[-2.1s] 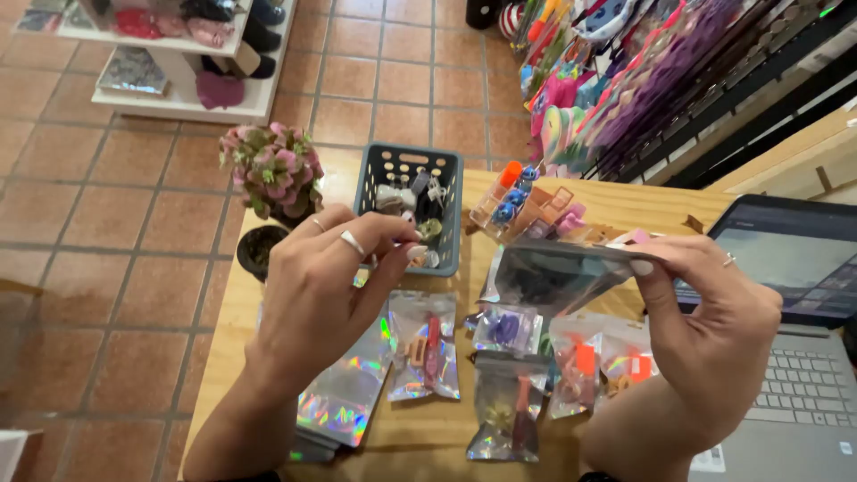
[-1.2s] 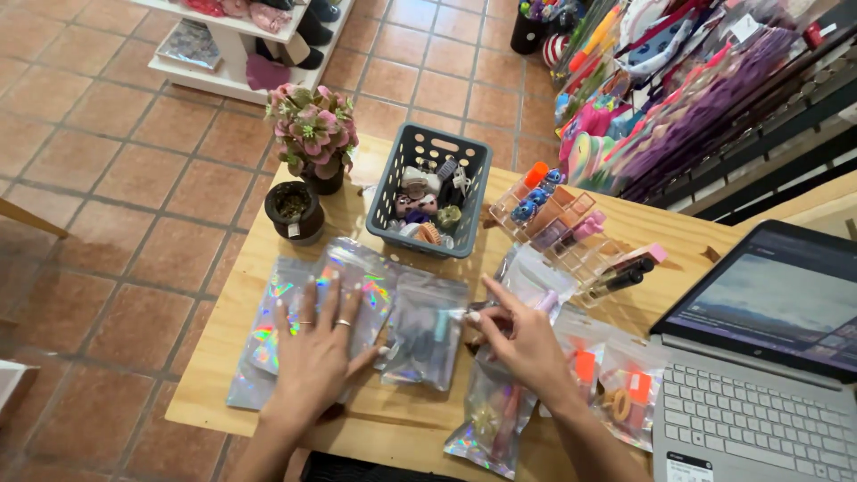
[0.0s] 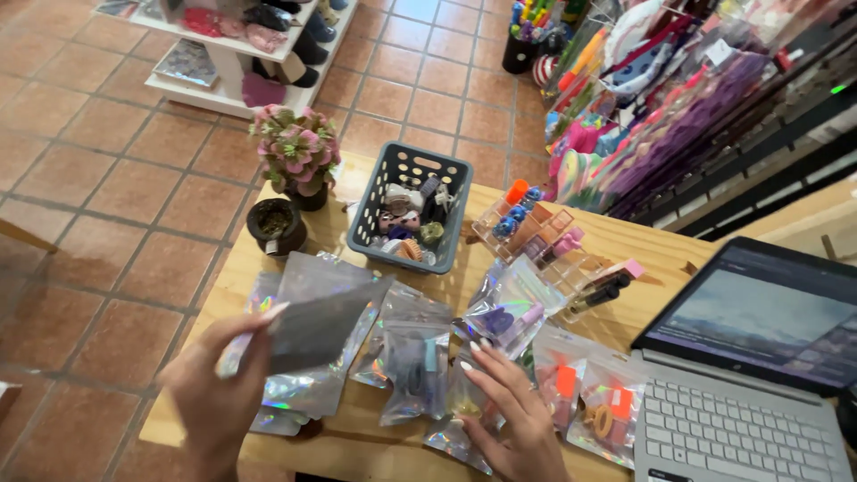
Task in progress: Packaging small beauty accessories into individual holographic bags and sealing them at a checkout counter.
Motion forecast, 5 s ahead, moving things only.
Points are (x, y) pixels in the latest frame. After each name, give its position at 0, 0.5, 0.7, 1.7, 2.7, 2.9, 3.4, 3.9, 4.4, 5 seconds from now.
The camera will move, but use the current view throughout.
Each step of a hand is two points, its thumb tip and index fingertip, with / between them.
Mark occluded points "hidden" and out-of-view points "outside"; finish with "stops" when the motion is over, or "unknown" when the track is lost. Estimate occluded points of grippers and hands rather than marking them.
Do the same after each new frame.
silver holographic zip bag: (319, 328) (449, 385) (452, 383) (419, 336) (436, 311) (438, 309) (444, 306) (419, 318) (392, 330) (390, 386)
left hand: (266, 324)/(263, 316) (412, 360)/(390, 285) (418, 333)/(416, 316) (422, 313)/(430, 301) (426, 333)/(443, 330) (427, 335)/(443, 336) (439, 340)/(449, 343) (434, 341)/(444, 341) (428, 334)/(433, 334) (436, 319)/(437, 319)
right hand: (461, 416)/(467, 371) (464, 390)/(480, 347) (458, 389)/(477, 346) (459, 338)/(456, 313) (470, 337)/(455, 343) (476, 335)/(455, 341) (460, 337)/(459, 325) (454, 346)/(449, 351) (441, 318)/(440, 321) (452, 309)/(454, 315)

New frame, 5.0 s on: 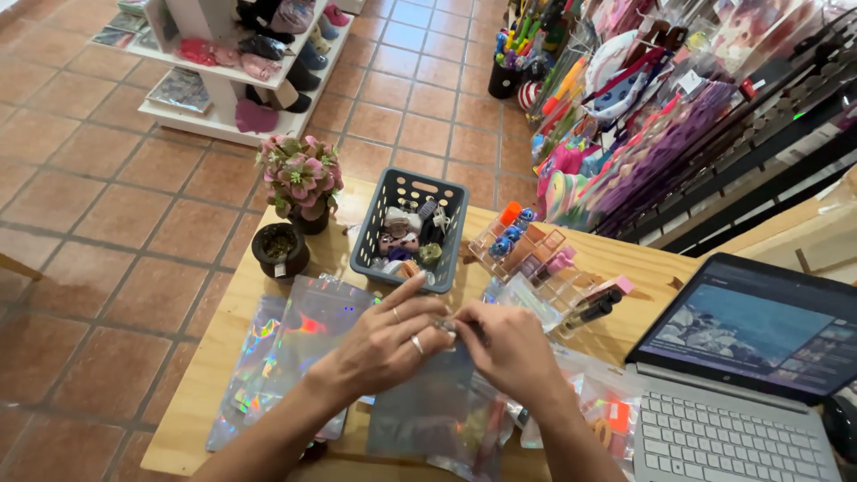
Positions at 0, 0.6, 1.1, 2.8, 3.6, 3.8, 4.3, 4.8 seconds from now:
silver holographic zip bag: (422, 395) (413, 363) (459, 353) (468, 374) (474, 340) (465, 335) (490, 345) (461, 346)
left hand: (445, 336)/(445, 336) (481, 314)/(479, 317) (461, 300)/(454, 321) (420, 388)/(476, 394) (430, 342)/(441, 355) (421, 346)/(428, 366) (514, 371)/(490, 339) (488, 325)/(463, 310)
right hand: (456, 327)/(458, 333) (478, 305)/(474, 311) (481, 315)/(458, 297) (509, 353)/(497, 326) (565, 364)/(524, 346) (537, 361)/(511, 351) (500, 392)/(512, 361) (615, 298)/(614, 279)

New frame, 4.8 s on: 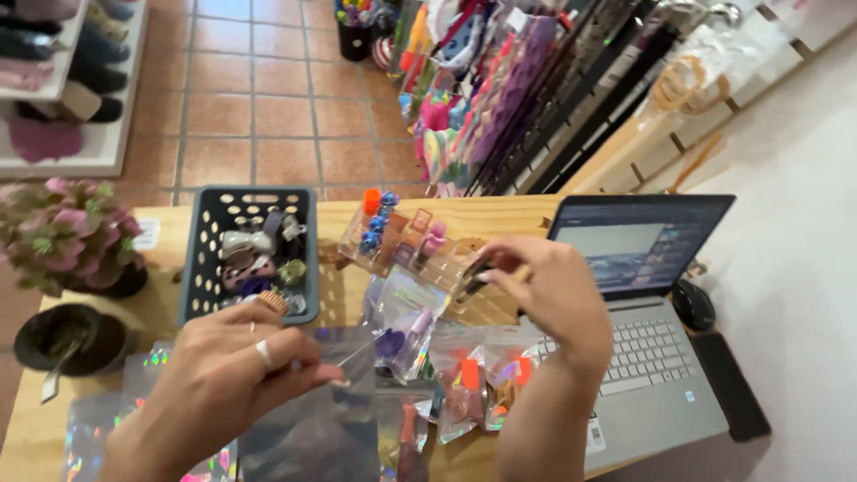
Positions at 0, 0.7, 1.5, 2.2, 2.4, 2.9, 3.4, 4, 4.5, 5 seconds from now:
silver holographic zip bag: (311, 415) (300, 433) (277, 461) outside outside outside outside outside (229, 429) (227, 432)
dark lip gloss tube with black cap: (473, 284) (471, 285) (362, 360) (243, 465) outside (202, 461) (222, 453) (328, 421) hidden hidden
white bow hair claw clip: (246, 244) (246, 244) (246, 244) (246, 244) (246, 244) (246, 244) (237, 220) (364, 286) (311, 276) (291, 303)
left hand: (339, 376)/(305, 368) (340, 375)/(314, 360) (318, 361)/(325, 358) (206, 413)/(202, 406) (141, 474)/(149, 460) (45, 463)/(52, 456) (122, 441)/(124, 436) (312, 398)/(327, 385) (287, 370)/(287, 360) (283, 386)/(292, 371)
right hand: (479, 280)/(474, 260) (485, 287)/(475, 274) (351, 331)/(328, 311) (339, 296)/(323, 261) (296, 266)/(284, 239) (265, 218)/(267, 219) (256, 213)/(263, 210) (382, 264)/(357, 221) (324, 301)/(324, 243) (313, 324)/(321, 237)

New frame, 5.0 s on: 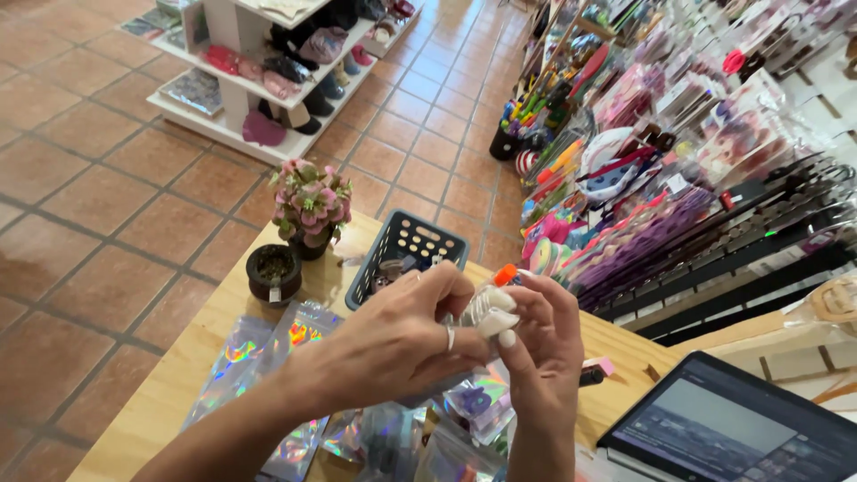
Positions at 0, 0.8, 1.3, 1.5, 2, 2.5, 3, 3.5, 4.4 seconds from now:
silver holographic zip bag: (428, 375) (411, 392) (397, 390) (387, 398) (414, 358) (474, 336) (474, 322) (472, 274) (489, 315)
dark lip gloss tube with black cap: hidden hidden (411, 390) (400, 403) (411, 380) (470, 352) (472, 351) (486, 291) (490, 347)
white bow hair claw clip: (489, 312) (480, 302) (446, 317) (431, 323) (439, 335) (465, 327) (463, 317) (450, 275) (461, 310)
left hand: (486, 361)/(483, 358) (493, 353)/(481, 365) (478, 331)/(483, 327) (473, 334)/(484, 317) (450, 367)/(472, 245) (420, 365)/(469, 274) (463, 355)/(478, 256) (472, 299)/(461, 265) (490, 322)/(486, 286)
right hand: (505, 333)/(528, 278) (502, 327)/(493, 289) (494, 334)/(466, 316) (487, 338)/(452, 319) (470, 351)/(466, 330) (503, 363)/(497, 322) (527, 323)/(570, 267) (498, 336)/(489, 305) (527, 304)/(531, 283)

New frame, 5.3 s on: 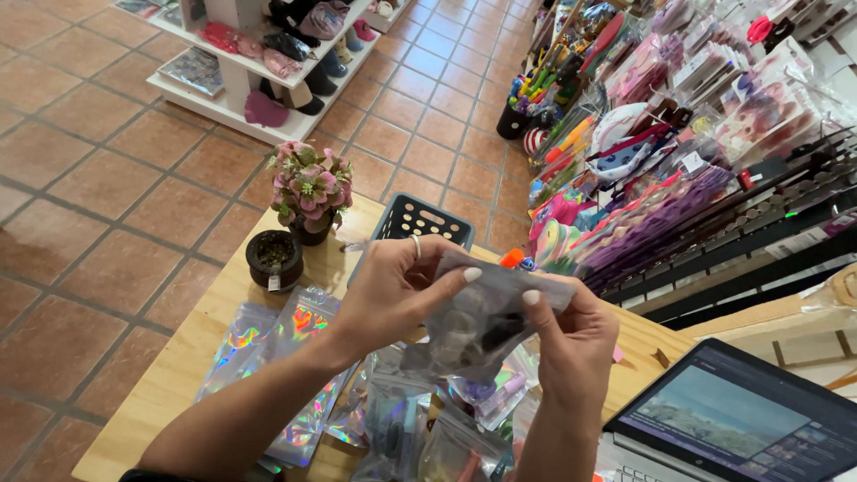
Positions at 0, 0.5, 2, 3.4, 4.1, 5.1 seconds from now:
silver holographic zip bag: (482, 315) (497, 324) (493, 349) (481, 333) (467, 356) (475, 356)
dark lip gloss tube with black cap: (493, 335) (492, 338) (492, 362) (485, 347) (484, 364) (486, 360)
left hand: (475, 276)/(474, 278) (483, 311)/(487, 298) (488, 335)/(484, 333) (487, 328)/(486, 313) (484, 331)/(488, 314) (484, 329)/(484, 322)
right hand: (530, 296)/(533, 282) (506, 323)/(518, 284) (500, 343)/(510, 338) (511, 329)/(513, 323) (526, 334)/(530, 331) (501, 332)/(508, 329)

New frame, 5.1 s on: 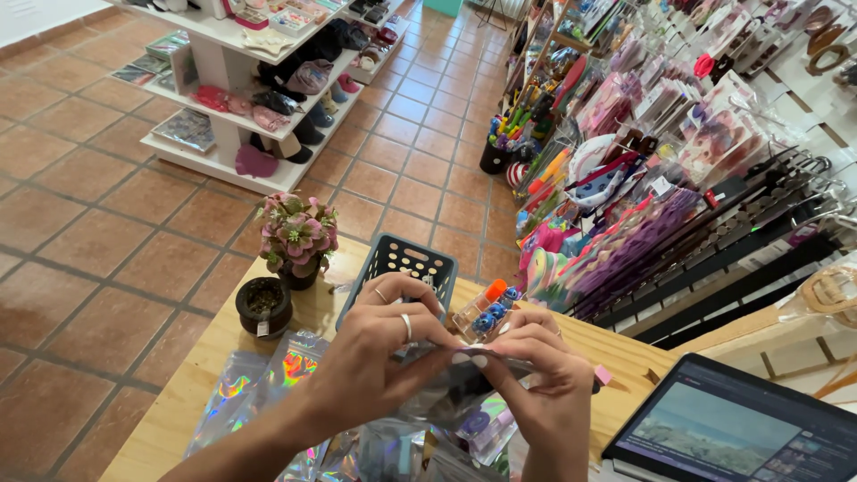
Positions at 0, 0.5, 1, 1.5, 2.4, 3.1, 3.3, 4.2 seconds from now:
silver holographic zip bag: (453, 382) (447, 379) (466, 373) (469, 370) (462, 370) (465, 376) (464, 376) (476, 384)
dark lip gloss tube with black cap: (463, 384) (462, 386) (479, 384) (479, 384) (471, 377) (477, 387) (481, 384) (493, 392)
left hand: (457, 354)/(458, 347) (450, 340)/(447, 337) (454, 343)/(457, 334) (468, 370)/(471, 331) (457, 351)/(454, 345) (477, 368)/(471, 351) (474, 366)/(471, 350) (468, 360)/(466, 354)
right hand: (476, 356)/(483, 353) (476, 356)/(484, 353) (494, 358)/(499, 355) (490, 360)/(495, 356) (497, 364)/(501, 356) (489, 368)/(494, 364) (496, 365)/(502, 360) (518, 368)/(521, 359)

